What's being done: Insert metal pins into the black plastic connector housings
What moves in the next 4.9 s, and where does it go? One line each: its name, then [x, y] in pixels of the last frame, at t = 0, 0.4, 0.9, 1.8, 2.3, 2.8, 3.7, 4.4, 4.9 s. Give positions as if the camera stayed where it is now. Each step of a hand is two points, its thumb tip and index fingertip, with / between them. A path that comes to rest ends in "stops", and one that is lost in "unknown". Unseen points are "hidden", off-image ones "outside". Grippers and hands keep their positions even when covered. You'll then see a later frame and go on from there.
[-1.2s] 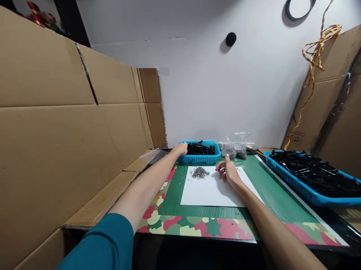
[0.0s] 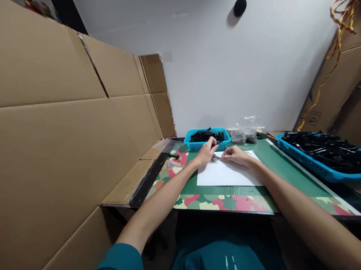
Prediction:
left hand: [219, 143]/[215, 144] [217, 150]/[218, 150] [217, 147]/[219, 147] [223, 147]/[222, 149] [224, 148]/[222, 150] [226, 149]/[220, 151] [218, 146]/[220, 147] [215, 143]/[218, 141] [217, 143]/[220, 144]
right hand: [221, 158]/[223, 160] [219, 158]/[222, 159] [221, 159]/[222, 161] [222, 147]/[226, 147] [222, 147]/[225, 148] [221, 149]/[220, 149] [222, 149]/[224, 151] stops

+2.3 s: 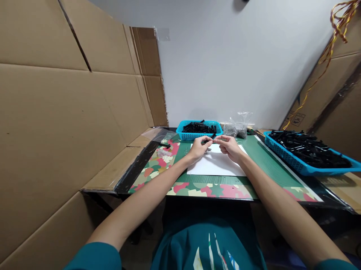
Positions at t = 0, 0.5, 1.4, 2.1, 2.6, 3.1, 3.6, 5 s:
left hand: [215, 140]/[213, 142] [218, 141]/[211, 144] [209, 138]/[211, 139] [207, 135]/[210, 134] [209, 135]/[212, 137] [213, 137]/[214, 142] stops

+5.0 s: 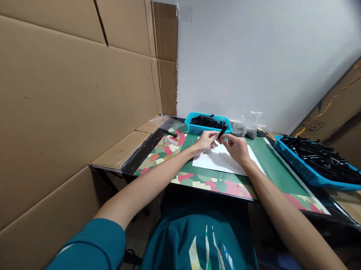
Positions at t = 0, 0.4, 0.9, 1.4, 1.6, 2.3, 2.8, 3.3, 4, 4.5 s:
black plastic connector housing: [222, 133] [222, 134] [220, 133] [221, 134] [220, 134] [221, 138] [216, 139] [222, 135] [224, 142] [229, 153]
left hand: [222, 133]/[224, 137] [223, 134]/[223, 139] [223, 132]/[220, 144] [222, 133]/[215, 146] [222, 132]/[214, 145] [222, 137]/[218, 145] [221, 134]/[215, 144] [223, 141]/[218, 134] [220, 145]/[220, 143] [223, 154]/[224, 153]
right hand: [223, 139]/[220, 138] [222, 138]/[221, 139] [223, 138]/[221, 138] [220, 139]/[219, 140] [220, 140]/[219, 140] [220, 140]/[220, 140] [222, 138]/[221, 137] [228, 134]/[226, 134] [230, 132]/[227, 140] [231, 128]/[229, 143]

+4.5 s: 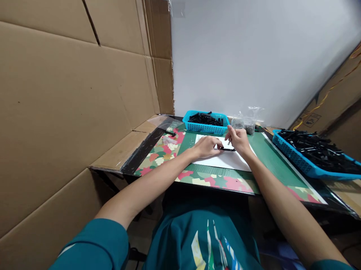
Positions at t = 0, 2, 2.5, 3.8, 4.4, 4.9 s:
black plastic connector housing: [227, 149] [211, 132] [205, 125] [215, 132] [216, 133] [218, 135]
left hand: [221, 151]/[222, 150] [218, 132]/[216, 133] [210, 126]/[209, 124] [216, 133]/[216, 132] [218, 134]/[217, 133] [220, 136]/[219, 136]

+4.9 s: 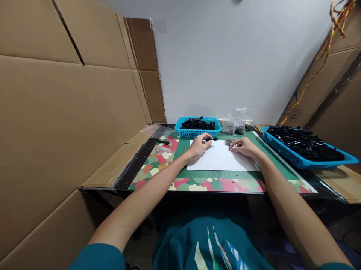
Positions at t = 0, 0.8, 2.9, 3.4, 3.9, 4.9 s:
black plastic connector housing: [211, 140] [212, 139] [217, 148] [219, 151] [223, 153] [224, 152]
right hand: [229, 150]/[230, 150] [223, 143]/[225, 145] [221, 147]/[223, 148] [232, 128]/[224, 142] [224, 134]/[228, 148] [225, 136]/[228, 149]

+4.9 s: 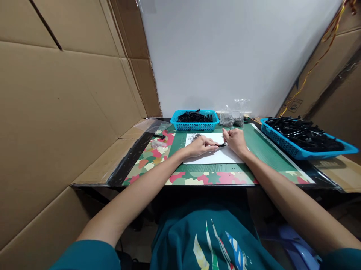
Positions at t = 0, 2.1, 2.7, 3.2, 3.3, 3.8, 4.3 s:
black plastic connector housing: [221, 146] [270, 117] [302, 119] hidden hidden hidden hidden
left hand: [220, 149]/[219, 152] [271, 122]/[277, 117] [299, 124]/[303, 119] [264, 123]/[267, 124] [272, 125]/[274, 126] [284, 129]/[285, 129] [290, 127]/[291, 127]
right hand: [222, 129]/[225, 143] [218, 124]/[218, 133] [216, 123]/[217, 133] unknown

